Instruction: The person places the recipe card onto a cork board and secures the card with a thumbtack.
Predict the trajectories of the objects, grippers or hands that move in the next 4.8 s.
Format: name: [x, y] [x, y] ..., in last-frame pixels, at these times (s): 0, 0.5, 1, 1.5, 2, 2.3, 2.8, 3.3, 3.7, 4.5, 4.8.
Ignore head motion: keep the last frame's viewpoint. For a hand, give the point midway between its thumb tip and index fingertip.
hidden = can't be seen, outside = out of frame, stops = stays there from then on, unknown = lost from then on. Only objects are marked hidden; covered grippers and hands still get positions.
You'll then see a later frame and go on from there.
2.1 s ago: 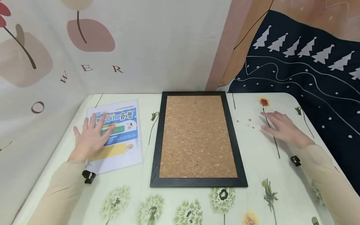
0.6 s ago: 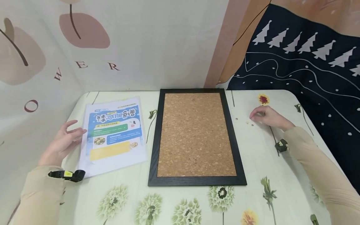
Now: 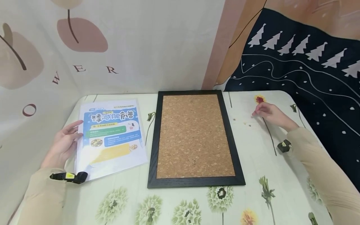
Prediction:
laminated recipe card: [111, 137] [105, 132] [104, 126] [105, 120] [108, 119] [122, 121] [142, 124] [166, 129] [179, 132] [192, 131] [194, 132]
pink thumbtack: [254, 114] [254, 115] [251, 116] [246, 114] [240, 109] [236, 105] [220, 96] [210, 93] [207, 94] [204, 97] [204, 98]
left hand: [79, 127] [66, 122] [63, 117] [64, 113] [62, 111] [79, 112] [104, 114] [131, 117] [146, 119] [162, 117] [165, 120]
right hand: [252, 112] [251, 111] [247, 114] [242, 112] [237, 106] [233, 102] [217, 92] [206, 89] [202, 93] [199, 96] [198, 97]

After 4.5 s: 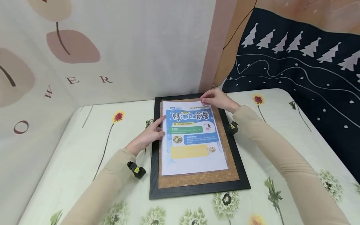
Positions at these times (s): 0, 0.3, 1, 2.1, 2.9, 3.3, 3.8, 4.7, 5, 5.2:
pink thumbtack: [202, 101] [201, 102] [195, 101] [190, 101] [188, 102] stops
left hand: [160, 124] [163, 126] [163, 128] [164, 132] unknown
right hand: [197, 100] [195, 101] [189, 101] [185, 101] [183, 101] stops

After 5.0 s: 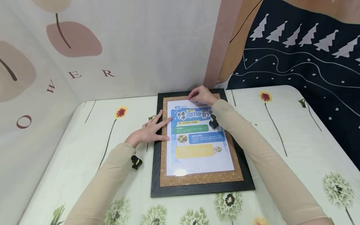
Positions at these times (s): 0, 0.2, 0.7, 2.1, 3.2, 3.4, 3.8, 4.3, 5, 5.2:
right hand: [184, 99] [184, 99] [185, 98] [185, 98] [186, 98] [190, 98] [212, 93] [224, 97] [237, 104] [238, 106]

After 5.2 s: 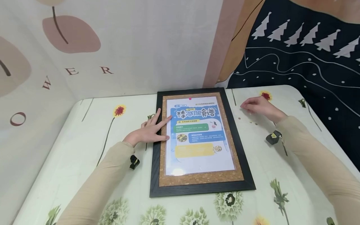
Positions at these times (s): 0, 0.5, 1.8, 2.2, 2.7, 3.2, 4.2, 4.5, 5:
yellow thumbtack: [251, 122] [251, 122] [251, 122] [250, 123] [250, 123] [250, 124] [232, 113] [226, 112] [216, 111]
right hand: [238, 105] [242, 113] [246, 121] [246, 122] [246, 123] [246, 124] [227, 113] [221, 112] [212, 110]

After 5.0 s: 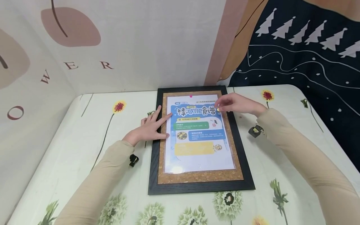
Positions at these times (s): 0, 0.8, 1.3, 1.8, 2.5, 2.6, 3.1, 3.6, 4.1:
yellow thumbtack: [217, 109] [200, 113] [187, 117] [176, 122] [168, 125] stops
right hand: [212, 108] [194, 113] [182, 118] [171, 122] [163, 126] stops

